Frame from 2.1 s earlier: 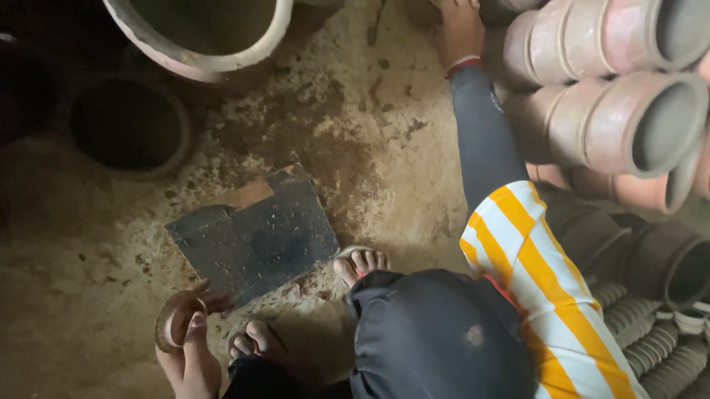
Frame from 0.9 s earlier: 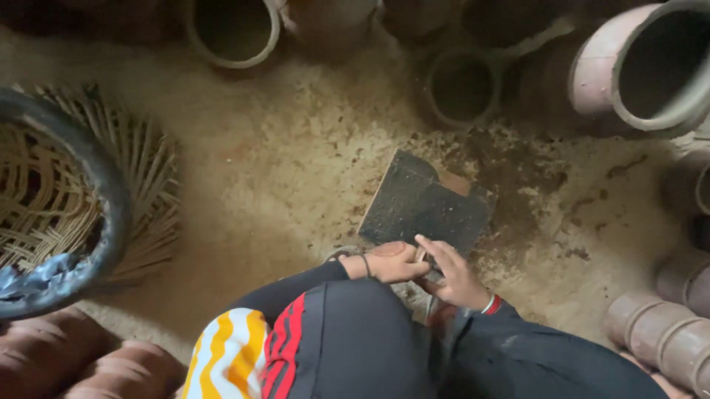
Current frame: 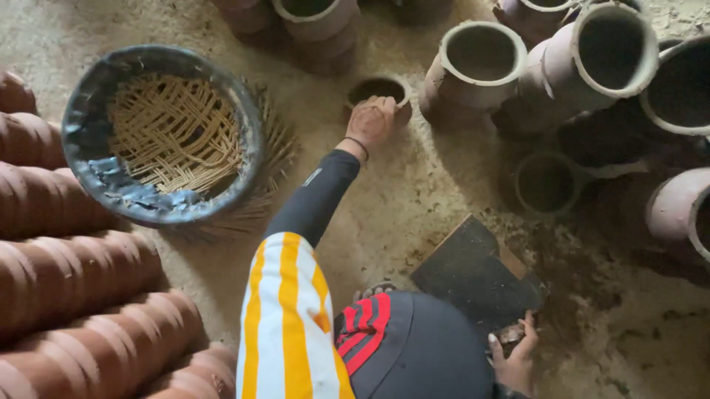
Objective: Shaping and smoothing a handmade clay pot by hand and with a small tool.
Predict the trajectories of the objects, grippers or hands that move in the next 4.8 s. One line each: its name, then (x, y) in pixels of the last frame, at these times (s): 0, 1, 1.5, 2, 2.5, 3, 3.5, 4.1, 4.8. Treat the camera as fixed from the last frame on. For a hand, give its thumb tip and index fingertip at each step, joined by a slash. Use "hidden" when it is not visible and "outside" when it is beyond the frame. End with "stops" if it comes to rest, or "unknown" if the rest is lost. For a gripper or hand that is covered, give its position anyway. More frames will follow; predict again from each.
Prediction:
small ring-shaped scraping tool: (510, 336) (512, 328) (517, 321) (518, 316) (450, 317) (539, 335) (532, 333) (537, 327) (528, 331)
small clay pot with rough rim: hidden hidden hidden hidden (489, 245) (486, 298) (486, 304) (492, 306) (486, 306)
left hand: (394, 110)/(391, 110) (393, 110)/(391, 102) (386, 109)/(382, 91) (335, 52)/(330, 59) (479, 217)/(474, 222) (500, 346)/(496, 337) (500, 343)/(508, 321) (492, 295)/(512, 268) (488, 287)/(498, 261)
right hand: (494, 332)/(527, 318) (497, 333)/(528, 316) (499, 323)/(540, 300) (501, 321)/(538, 297) (444, 334)/(450, 297) (551, 352)/(533, 320) (542, 347)/(541, 316) (531, 340)/(532, 317) (514, 340)/(529, 317)

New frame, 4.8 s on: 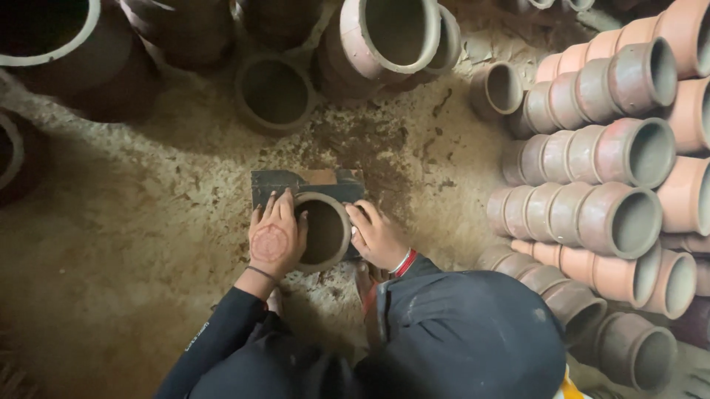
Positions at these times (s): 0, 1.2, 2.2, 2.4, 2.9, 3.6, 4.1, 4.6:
small clay pot with rough rim: (315, 231) (318, 235) (319, 235) (318, 234) (319, 235) (350, 225) (376, 232) (290, 249)
left hand: (303, 215)/(289, 189) (275, 215)/(282, 201) (276, 217)/(283, 204) (276, 215)/(282, 203) (278, 226)/(268, 191) (322, 244)/(319, 210) (301, 219)/(299, 184) (275, 246)/(270, 215)
right hand: (354, 231)/(346, 205) (357, 236)/(354, 213) (358, 233)/(355, 209) (358, 233)/(354, 209) (364, 231)/(358, 206) (387, 217)/(375, 201) (505, 189)/(494, 190) (346, 242)/(331, 210)

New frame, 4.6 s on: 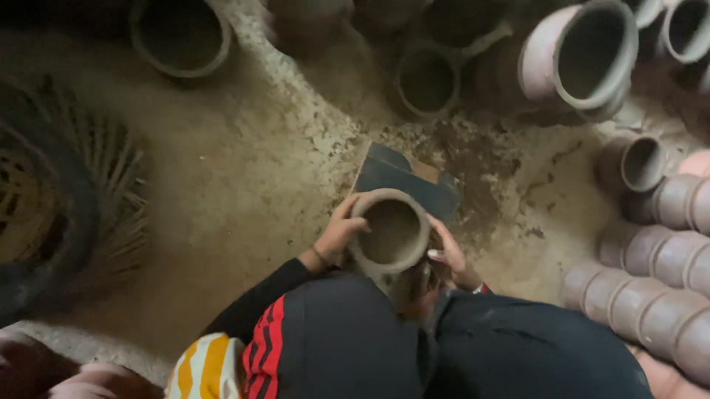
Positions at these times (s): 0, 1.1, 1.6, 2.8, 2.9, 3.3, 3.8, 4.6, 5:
small ring-shaped scraping tool: hidden (430, 229) (445, 234) (448, 221) (451, 222) (457, 235) hidden hidden hidden
small clay pot with rough rim: (388, 231) (234, 132) stops
small round clay pot: hidden (85, 13) (179, 30) (411, 200) (411, 202) (416, 213) stops
left hand: (364, 224)/(371, 195) (110, 19)/outside (152, 36)/(150, 14) (408, 259)/(415, 240) (409, 259)/(415, 238) (404, 243)/(405, 220) (283, 204)/(281, 192) outside unknown
right hand: (429, 250)/(425, 216) (424, 245)/(428, 239) (437, 243)/(436, 228) (443, 227)/(449, 204) (440, 232)/(446, 213) (450, 241)/(454, 224) (421, 251)/(393, 233) (508, 310)/(470, 276) (487, 306)/(471, 278)

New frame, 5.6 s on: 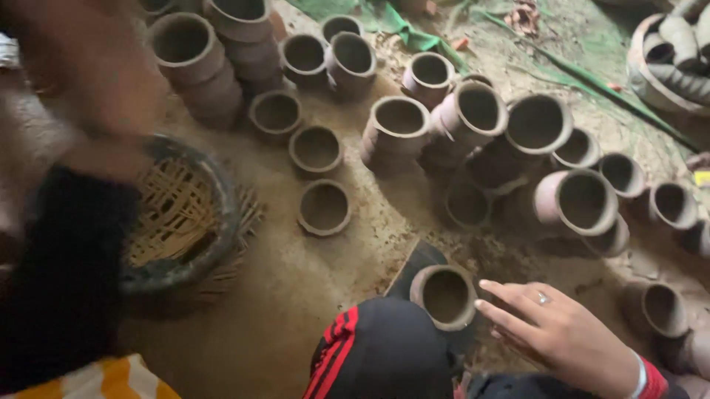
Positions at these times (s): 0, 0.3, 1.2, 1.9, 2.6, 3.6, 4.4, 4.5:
small ring-shaped scraping tool: hidden (489, 243) (476, 285) (476, 281) (474, 269) (464, 275) (465, 271) (461, 265)
right hand: (500, 339)/(482, 302) (493, 320)/(495, 243) (471, 290)/(480, 271) (476, 282)/(473, 271) (481, 272)/(471, 262) (470, 282)/(468, 272) (463, 269)/(458, 261) (458, 262)/(452, 254)

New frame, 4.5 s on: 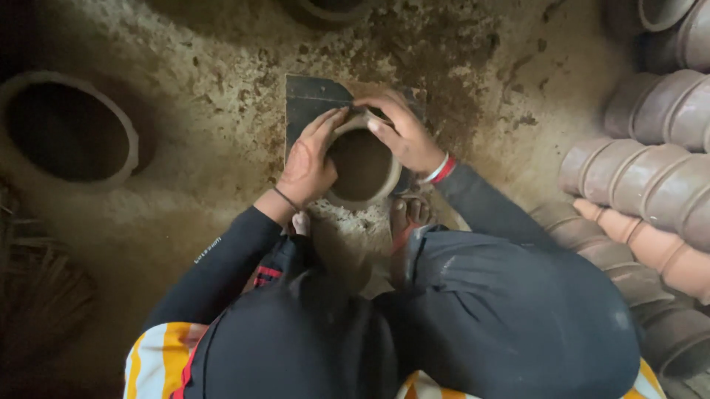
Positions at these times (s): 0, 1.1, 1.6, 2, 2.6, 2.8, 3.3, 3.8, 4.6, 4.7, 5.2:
small ring-shaped scraping tool: (377, 117) (383, 116) (399, 145) (393, 143) (381, 121) (416, 131) (405, 150) (402, 144) (389, 138) (386, 134) (332, 128)
left hand: (320, 155)/(344, 109) (319, 151)/(345, 104) (323, 180)/(313, 128) (319, 183)/(318, 129) (317, 163)/(343, 116) (325, 169)/(331, 123) (384, 202)/(389, 157) (372, 198)/(381, 153) (373, 195)/(380, 153) (374, 197)/(380, 154) (369, 202)/(377, 167)
right hand: (370, 119)/(359, 100) (385, 127)/(370, 94) (398, 157)/(393, 126) (393, 153)/(388, 125) (378, 130)/(365, 108) (421, 141)/(406, 111) (412, 163)/(404, 133) (404, 158)/(402, 122) (390, 145)/(384, 113) (386, 138)/(378, 110) (324, 141)/(306, 125)

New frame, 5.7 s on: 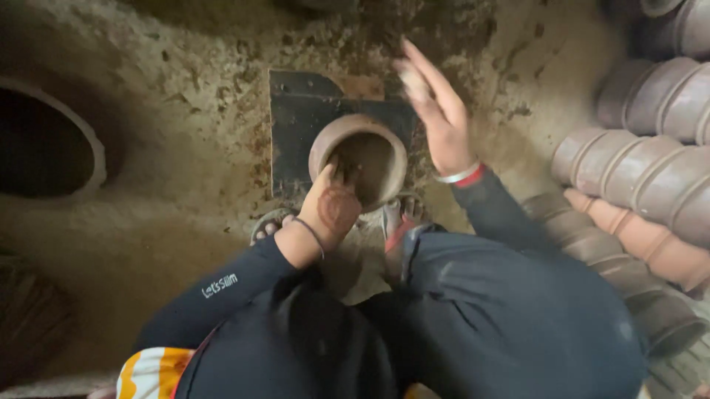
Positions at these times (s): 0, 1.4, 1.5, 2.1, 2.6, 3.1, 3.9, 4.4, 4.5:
small ring-shaped scraping tool: (412, 80) (338, 149) (341, 147) (359, 134) (374, 123) (385, 202) (402, 170) (418, 190) (418, 160)
left hand: (351, 214)/(349, 196) (358, 208)/(375, 170) (362, 206)/(378, 181) (361, 217)/(380, 164) (324, 205)/(292, 137) (327, 204)/(306, 138) (303, 54)/(309, 5) (260, 85)/(252, 45) (274, 110)/(258, 69)
right hand: (403, 99)/(398, 58) (341, 164)/(321, 125) (325, 171)/(294, 149) (405, 222)/(394, 201) (362, 154)/(376, 95) (395, 206)/(387, 209) (394, 186)/(400, 147) (407, 207)/(422, 169) (403, 174)/(425, 134)

